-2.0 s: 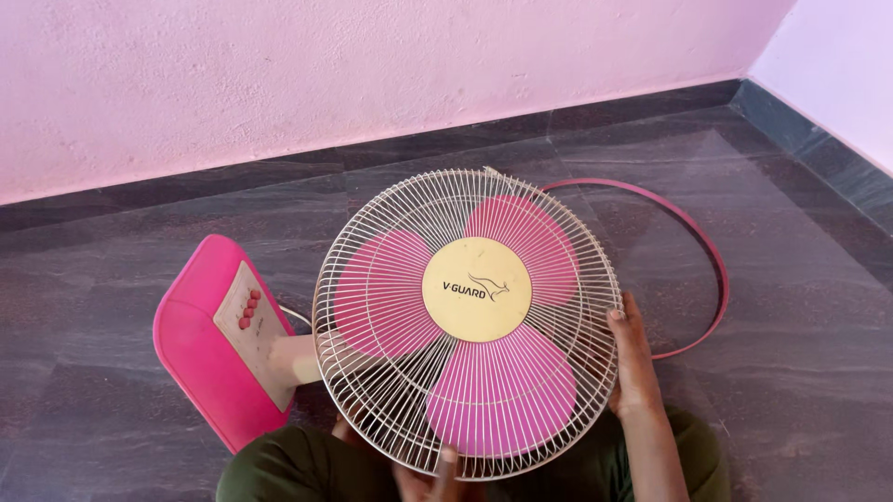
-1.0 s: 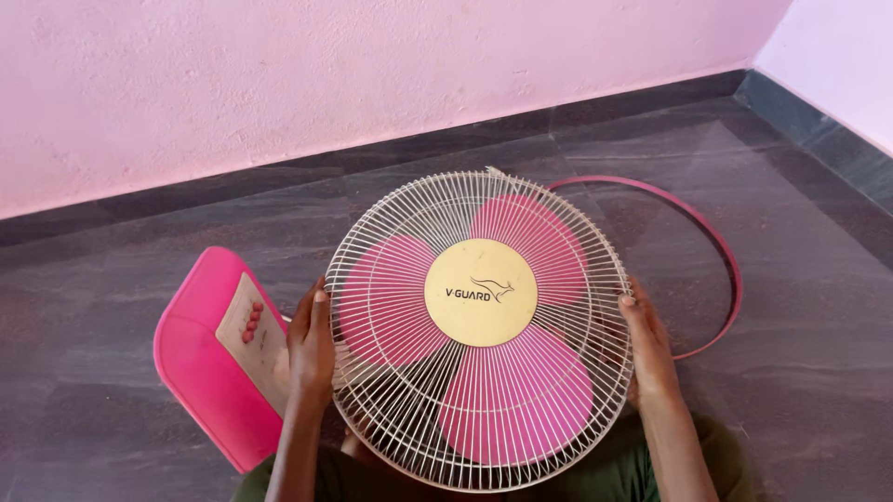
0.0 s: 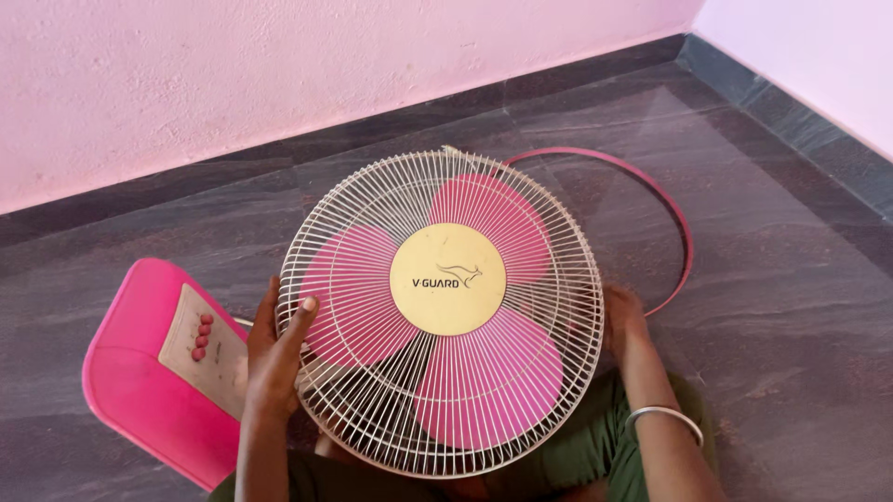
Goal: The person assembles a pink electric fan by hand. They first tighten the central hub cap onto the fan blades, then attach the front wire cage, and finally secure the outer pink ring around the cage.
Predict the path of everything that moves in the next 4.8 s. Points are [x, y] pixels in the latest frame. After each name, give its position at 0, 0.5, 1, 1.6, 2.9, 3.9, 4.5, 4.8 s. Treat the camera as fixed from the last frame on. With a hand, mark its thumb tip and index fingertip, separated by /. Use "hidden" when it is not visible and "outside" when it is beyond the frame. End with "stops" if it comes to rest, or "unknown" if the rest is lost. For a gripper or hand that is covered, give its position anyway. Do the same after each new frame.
pink table fan with wire cage: [426, 297] [429, 295] [431, 293] [433, 290] [442, 297] [450, 310] [448, 303] [454, 309]
pink plastic ring: [645, 177] [641, 170] [634, 156] [575, 141] [535, 22] [509, 28] [496, 25] [492, 13]
left hand: [313, 296]/[276, 278] [315, 295]/[276, 277] [320, 297]/[279, 275] [326, 300]/[276, 276] [294, 263]/[317, 268] [350, 226]/[358, 231] [347, 213]/[351, 217] [341, 209]/[343, 212]
right hand: [601, 280]/[584, 282] [591, 308]/[596, 316] [611, 289]/[617, 301] [615, 292]/[605, 282] [631, 278]/[634, 253] [622, 277]/[622, 259] stops

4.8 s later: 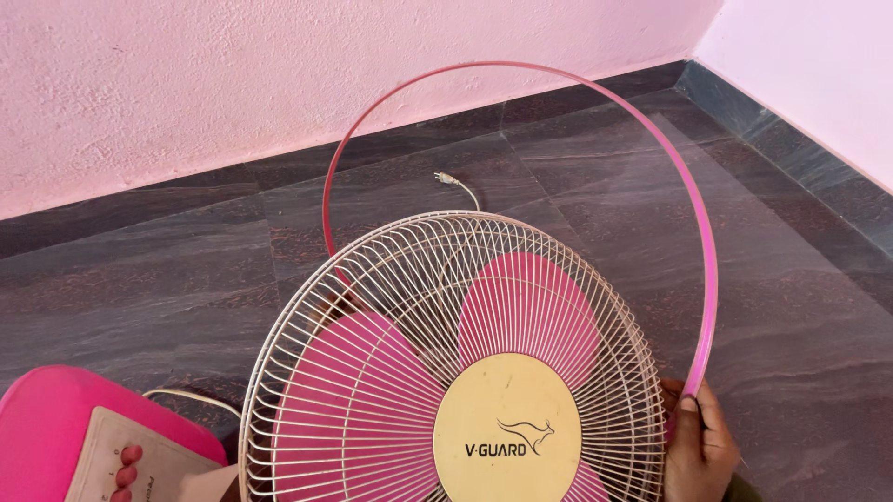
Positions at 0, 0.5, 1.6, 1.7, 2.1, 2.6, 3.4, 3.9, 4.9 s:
pink plastic ring: [551, 70] [545, 55] outside outside [657, 6] [768, 72] [473, 165] [479, 185] [471, 221]
left hand: [329, 282]/[332, 281] [312, 275]/[310, 270] [180, 251]/[153, 206] [153, 252]/[128, 208] outside outside [220, 464]/[200, 421] outside/[224, 494] outside
right hand: [686, 401]/[685, 373] [689, 408]/[690, 379] [695, 418]/[694, 389] [697, 421]/[692, 392] [697, 423]/[698, 391] [700, 422]/[692, 392] [697, 435]/[701, 403] [693, 462]/[698, 424] [699, 460]/[709, 428]

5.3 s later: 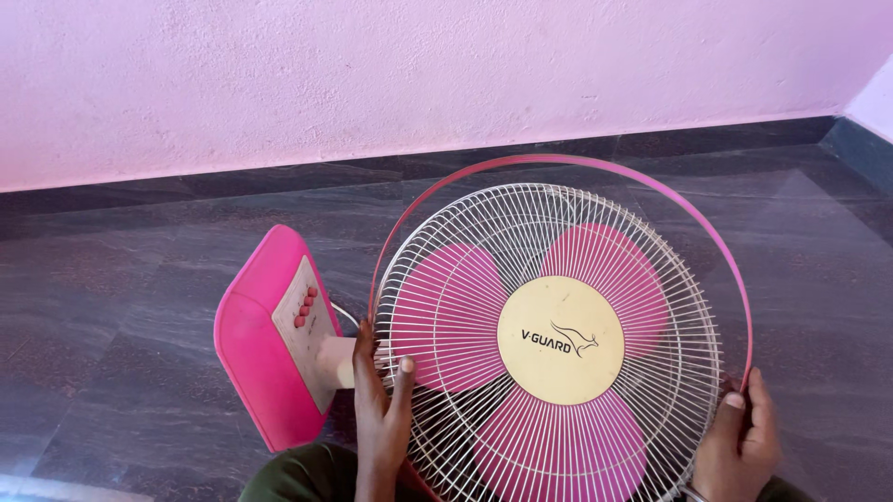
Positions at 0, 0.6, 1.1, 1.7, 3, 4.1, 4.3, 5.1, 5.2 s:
pink table fan with wire cage: [532, 346] [532, 348] [540, 344] [537, 338] [525, 308] [496, 279] [499, 289] [502, 303] [506, 304]
pink plastic ring: [555, 159] [550, 163] [546, 144] [543, 168] [376, 286] [439, 416] [443, 440] [438, 463] [438, 461]
left hand: [406, 353]/[361, 324] [364, 350]/[361, 325] [368, 355]/[361, 331] [370, 378]/[369, 362] [398, 328]/[369, 331] [390, 269]/[356, 289] [388, 281]/[354, 297] [386, 292]/[359, 306] [389, 290]/[361, 303]
right hand: [734, 398]/[751, 373] [731, 409]/[745, 387] [726, 416]/[737, 395] [722, 430]/[740, 397] [722, 379]/[697, 381] [680, 336]/[667, 339] [692, 351]/[672, 351] [696, 371]/[672, 380] [692, 368]/[674, 377]

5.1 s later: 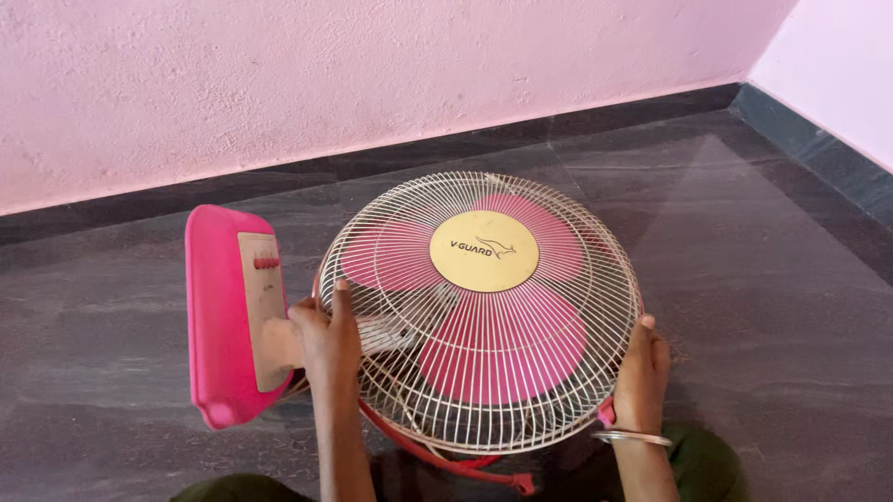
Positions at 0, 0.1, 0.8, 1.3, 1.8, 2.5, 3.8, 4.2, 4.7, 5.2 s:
pink table fan with wire cage: [463, 287] [467, 289] [467, 276] [474, 270] [478, 269] [486, 287] [489, 284] [485, 283] [482, 282] [478, 279]
pink plastic ring: [419, 452] [418, 450] [423, 424] [341, 220] [354, 180] [480, 123] [465, 107] [464, 98] [466, 62] [465, 59]
left hand: [342, 287]/[316, 308] [345, 284]/[318, 304] [347, 281]/[326, 283] [346, 296]/[327, 285] [341, 310]/[325, 295] [322, 326]/[323, 318] [332, 313]/[304, 310] [350, 303]/[303, 290] [345, 308]/[311, 285] [341, 302]/[310, 281]
right hand: [650, 317]/[631, 331] [646, 314]/[632, 328] [633, 284]/[643, 271] [631, 298]/[639, 275] [655, 285]/[629, 271] [668, 305]/[652, 299] [676, 280]/[653, 277] [662, 275]/[655, 277] [651, 273]/[650, 263] [643, 274]/[647, 261]

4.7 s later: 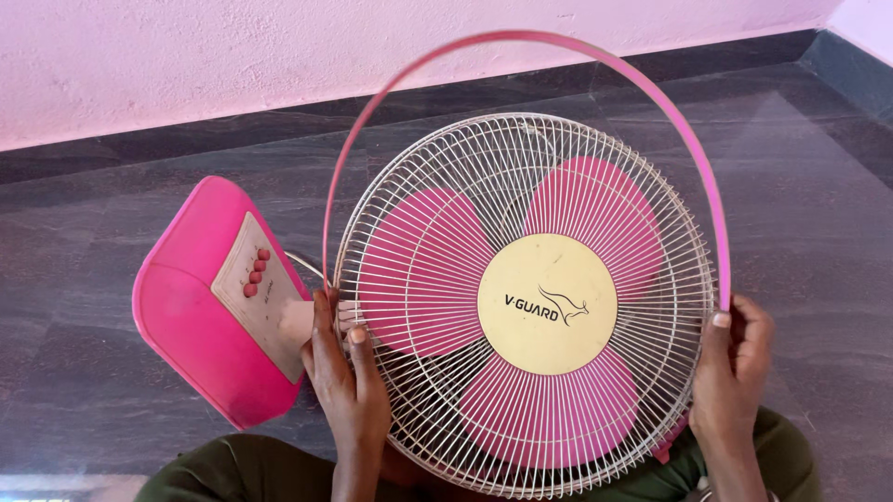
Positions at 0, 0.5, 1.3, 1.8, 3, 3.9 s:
pink plastic ring: [527, 35] [528, 31] [617, 28] [591, 14] [538, 97] [541, 106]
left hand: [356, 329]/[319, 294] [352, 324]/[318, 291] [352, 319]/[311, 291] [357, 320]/[310, 291] [324, 349]/[315, 319] [332, 364]/[322, 334]
right hand: [719, 314]/[717, 300] [709, 315]/[716, 298] [704, 310]/[717, 291] [707, 309]/[715, 291] [734, 326]/[724, 308] [726, 339]/[717, 322]

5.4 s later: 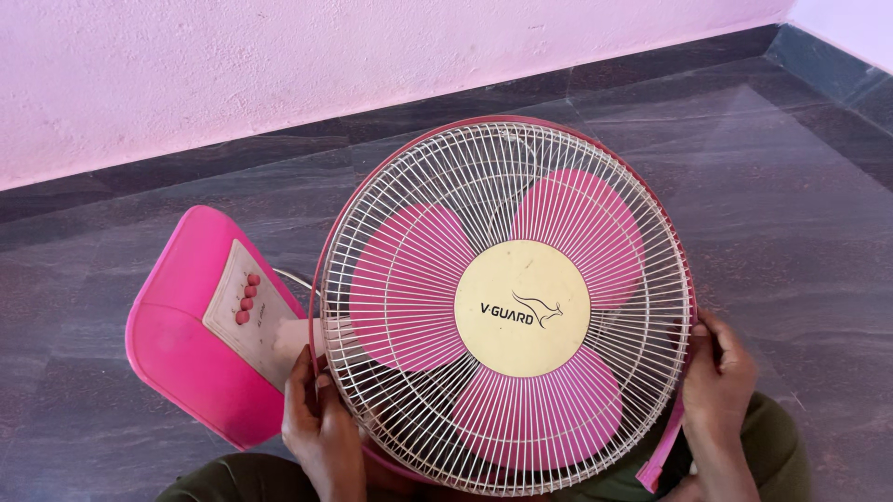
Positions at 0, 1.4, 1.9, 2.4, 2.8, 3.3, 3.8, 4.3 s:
pink table fan with wire cage: [493, 311] [494, 319] [483, 322] [482, 316] [475, 317] [467, 311] [466, 312] [471, 318]
pink plastic ring: [508, 119] [419, 143] [438, 154] [482, 160] [478, 158] [477, 142] [478, 131] [479, 129]
left hand: [321, 377]/[308, 349] [330, 390]/[322, 363] [318, 372]/[322, 356] [315, 361]/[330, 368] [309, 355]/[319, 363] [319, 342]/[293, 321] [333, 347]/[305, 319] [337, 357]/[310, 337]
right hand: [700, 326]/[691, 312] [696, 339]/[690, 319] [690, 357]/[679, 332] [685, 346]/[678, 323] [680, 339]/[678, 321] [675, 324]/[664, 302] [670, 323]/[664, 292] [673, 323]/[669, 288]

